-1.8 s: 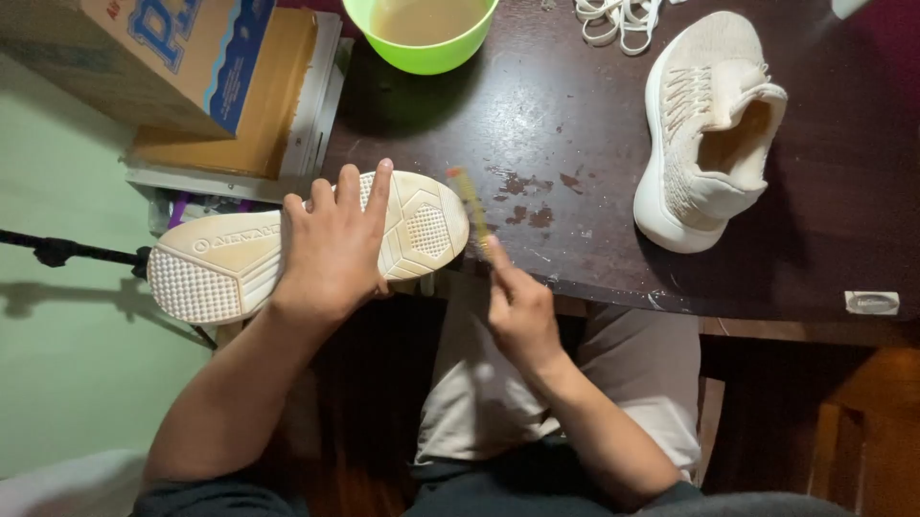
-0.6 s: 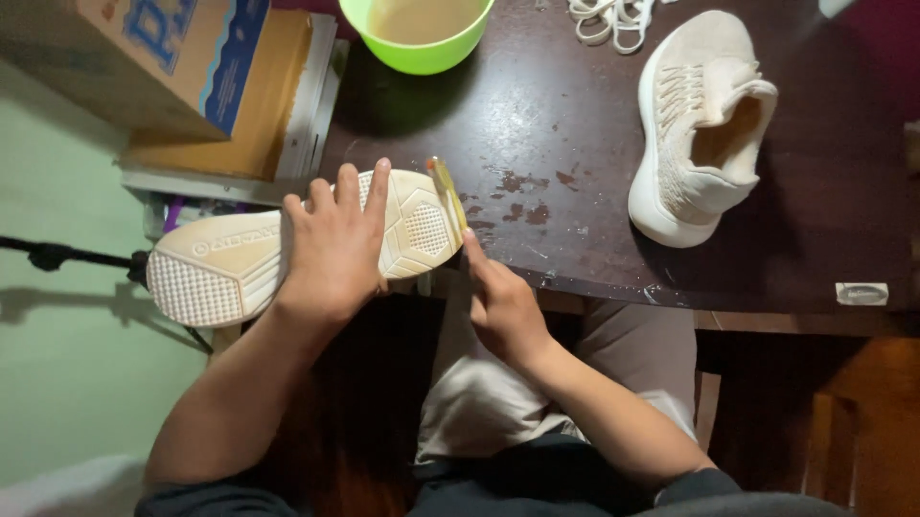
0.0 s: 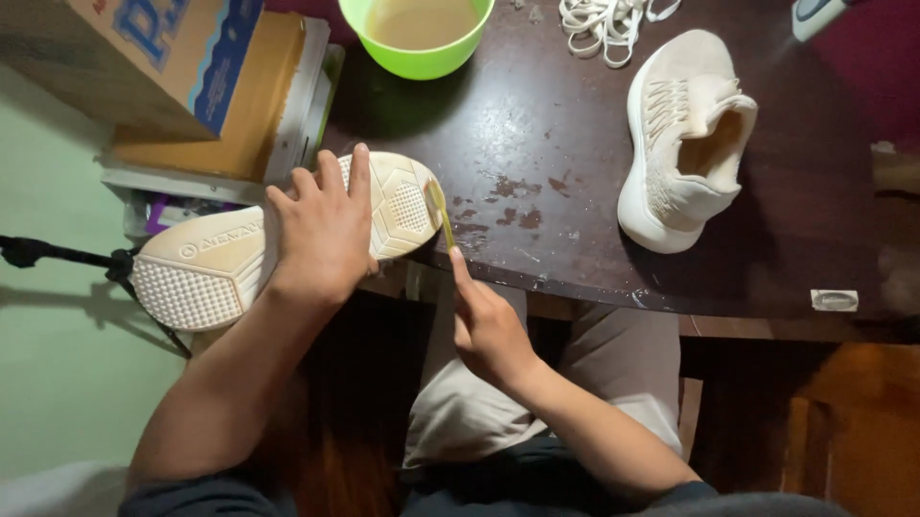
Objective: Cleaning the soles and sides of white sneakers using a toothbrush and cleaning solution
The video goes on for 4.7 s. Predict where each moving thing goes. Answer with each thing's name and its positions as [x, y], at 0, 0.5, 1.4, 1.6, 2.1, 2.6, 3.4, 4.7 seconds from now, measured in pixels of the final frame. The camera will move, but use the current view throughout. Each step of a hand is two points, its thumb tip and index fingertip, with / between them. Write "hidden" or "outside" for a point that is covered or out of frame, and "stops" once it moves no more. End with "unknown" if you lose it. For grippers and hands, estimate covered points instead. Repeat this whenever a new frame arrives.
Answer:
yellow toothbrush with orange tip: [444, 223] [445, 250] [440, 207] [438, 206] [455, 209] [466, 206] [465, 228] [476, 216]
right hand: [465, 308]/[453, 251] [478, 331]/[463, 284] [468, 286]/[455, 237] [468, 284]/[454, 237] [476, 284]/[467, 237] [487, 284]/[478, 238] [493, 294]/[484, 247] [503, 300]/[488, 244]

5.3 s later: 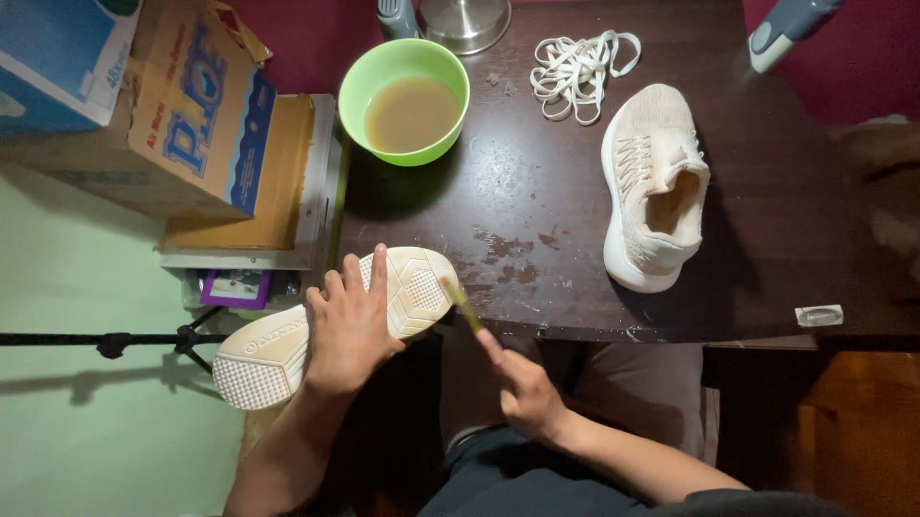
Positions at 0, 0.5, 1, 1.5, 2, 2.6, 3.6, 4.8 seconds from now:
white knit sneaker: [336, 326] [336, 325] [338, 334] [335, 319] [342, 316] [342, 319] [416, 312] [434, 294]
yellow toothbrush with orange tip: [469, 313] [464, 302] [489, 264] [489, 252] [472, 272] [441, 321] [469, 349] [484, 345]
left hand: [403, 345]/[378, 245] [406, 343]/[378, 245] [415, 323]/[383, 257] [412, 312]/[391, 268] [376, 370]/[376, 285] [354, 377]/[328, 290] [369, 327]/[390, 269] [395, 307]/[387, 281]
right hand: [513, 391]/[484, 334] [506, 366]/[482, 320] [524, 334]/[507, 289] [524, 318]/[505, 278] [519, 339]/[494, 300] [497, 365]/[460, 331] [524, 397]/[494, 371] [544, 393]/[511, 368]

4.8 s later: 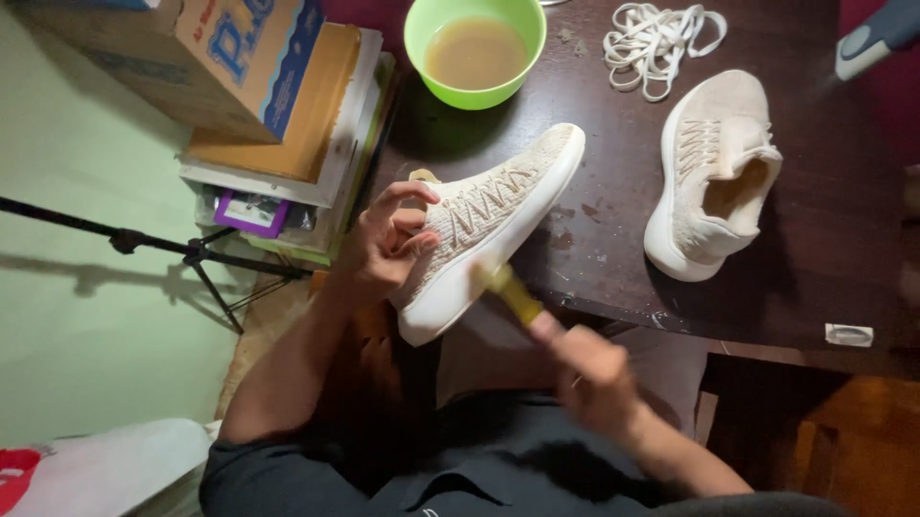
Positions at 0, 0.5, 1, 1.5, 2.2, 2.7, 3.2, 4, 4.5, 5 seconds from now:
white knit sneaker: [482, 230] [485, 219] [488, 225] [497, 246] [473, 206] [471, 219] [465, 213] [482, 199] [465, 197] [451, 262]
yellow toothbrush with orange tip: [516, 296] [491, 290] [505, 308] [660, 188] [537, 225] [577, 183] [658, 155] [674, 148] [675, 214] [650, 243]
left hand: [439, 236]/[437, 207] [451, 248]/[446, 227] [428, 229]/[424, 202] [450, 238]/[449, 202] [453, 206]/[467, 186] [400, 272]/[413, 256] [420, 269]/[434, 256] [476, 242]/[489, 234] [406, 240]/[474, 214] [435, 201]/[448, 227]
right hand: [567, 354]/[541, 322] [563, 355]/[523, 313] [567, 362]/[535, 331] [686, 267]/[674, 227] [577, 286]/[560, 250] [599, 267]/[597, 220] [629, 224]/[661, 182] [613, 160]/[610, 136] [553, 203]/[595, 189] [649, 288]/[640, 323]

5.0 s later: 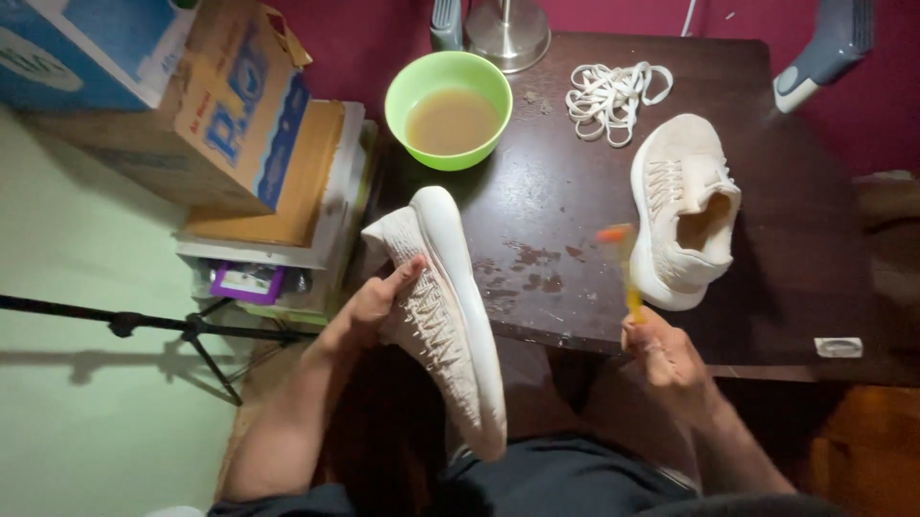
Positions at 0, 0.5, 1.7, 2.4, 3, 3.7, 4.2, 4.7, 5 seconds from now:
white knit sneaker: [443, 316] [447, 333] [442, 335] [440, 334] [439, 345] [320, 312] [327, 304] [342, 300] [342, 304]
yellow toothbrush with orange tip: [628, 280] [527, 254] [516, 250] [522, 250] [542, 276] [443, 260] [439, 248] [444, 303] [468, 254]
left hand: [422, 260]/[437, 282] [453, 294]/[415, 312] [438, 305]/[415, 292] [453, 305]/[429, 282] [440, 330]/[432, 295] [374, 265]/[425, 274] [396, 256]/[439, 261] [394, 267]/[445, 255] [397, 268]/[427, 272]
right hand: [634, 323]/[631, 358] [574, 281]/[545, 255] [563, 279]/[536, 251] [558, 287]/[539, 256] [574, 314]/[562, 283] [482, 316]/[466, 278] [484, 309]/[465, 269] [481, 330]/[464, 303] [496, 299]/[481, 264]

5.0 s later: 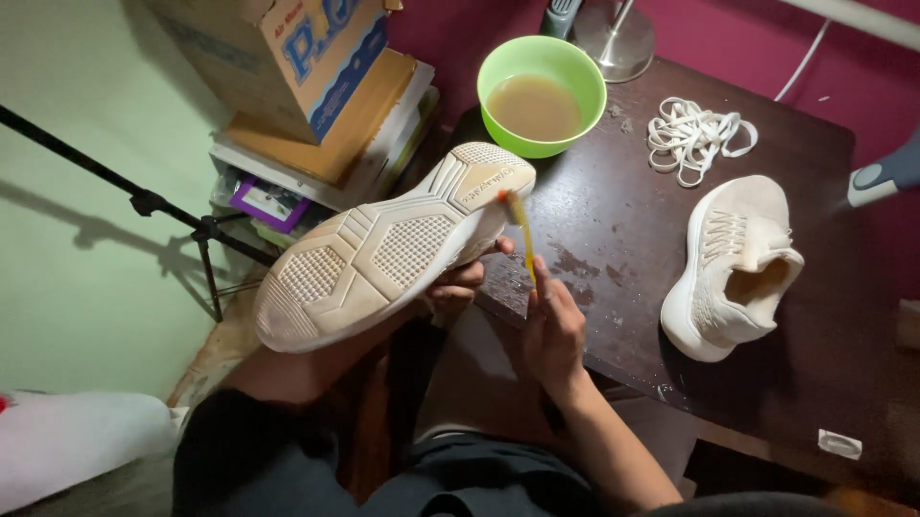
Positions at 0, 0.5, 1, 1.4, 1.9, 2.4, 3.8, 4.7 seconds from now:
white knit sneaker: [395, 248] [395, 249] [405, 261] [478, 327] [480, 308] [481, 309] [472, 322] [464, 322]
yellow toothbrush with orange tip: [526, 241] [484, 305] [505, 281] [582, 304] [512, 374] [501, 424] [551, 356] [618, 283]
left hand: [457, 232]/[489, 244] [463, 226]/[505, 230] [448, 244]/[507, 255] [488, 262]/[498, 265] [499, 260]/[487, 260] [502, 262]/[496, 255] [495, 286]/[482, 275] [482, 288]/[490, 270]
right hand: [537, 294]/[538, 255] [502, 338]/[495, 317] [526, 312]/[477, 297] [612, 350]/[603, 322] [583, 397]/[542, 377] [568, 438]/[528, 423] [621, 386]/[583, 363] [645, 339]/[632, 314]

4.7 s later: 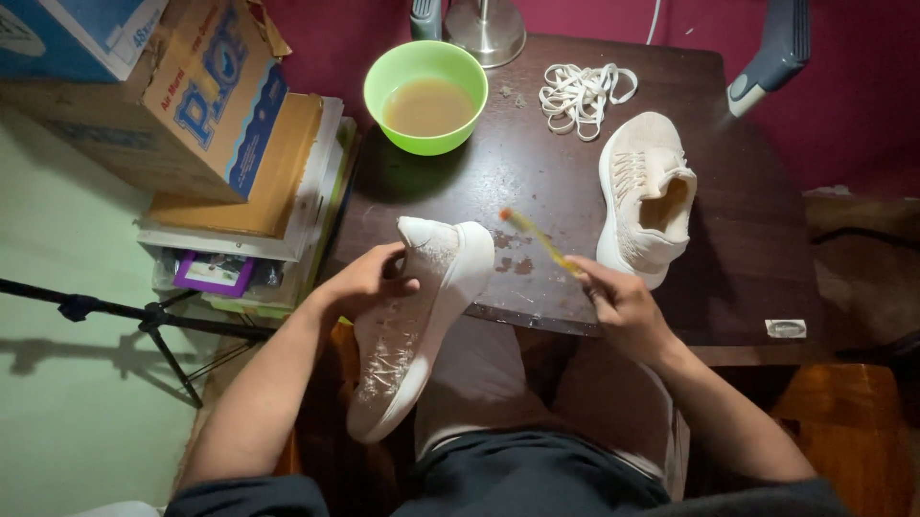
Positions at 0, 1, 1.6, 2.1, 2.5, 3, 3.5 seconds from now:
white knit sneaker: [417, 323] [422, 330] [422, 333] [433, 333] [450, 360] [544, 263] [559, 241]
yellow toothbrush with orange tip: [545, 243] [547, 256] [536, 279] [568, 272] [669, 274] [699, 259] [680, 263]
left hand: [423, 286]/[429, 267] [442, 313]/[421, 286] [440, 319]/[427, 290] [441, 340]/[463, 273] [426, 370]/[492, 353] [541, 310]/[559, 312] [542, 268]/[584, 261]
right hand: [584, 285]/[566, 266] [594, 287]/[578, 270] [575, 309]/[556, 292] [605, 299]/[590, 288] [689, 318]/[662, 304] [648, 305]/[675, 304] [641, 304]/[669, 305]

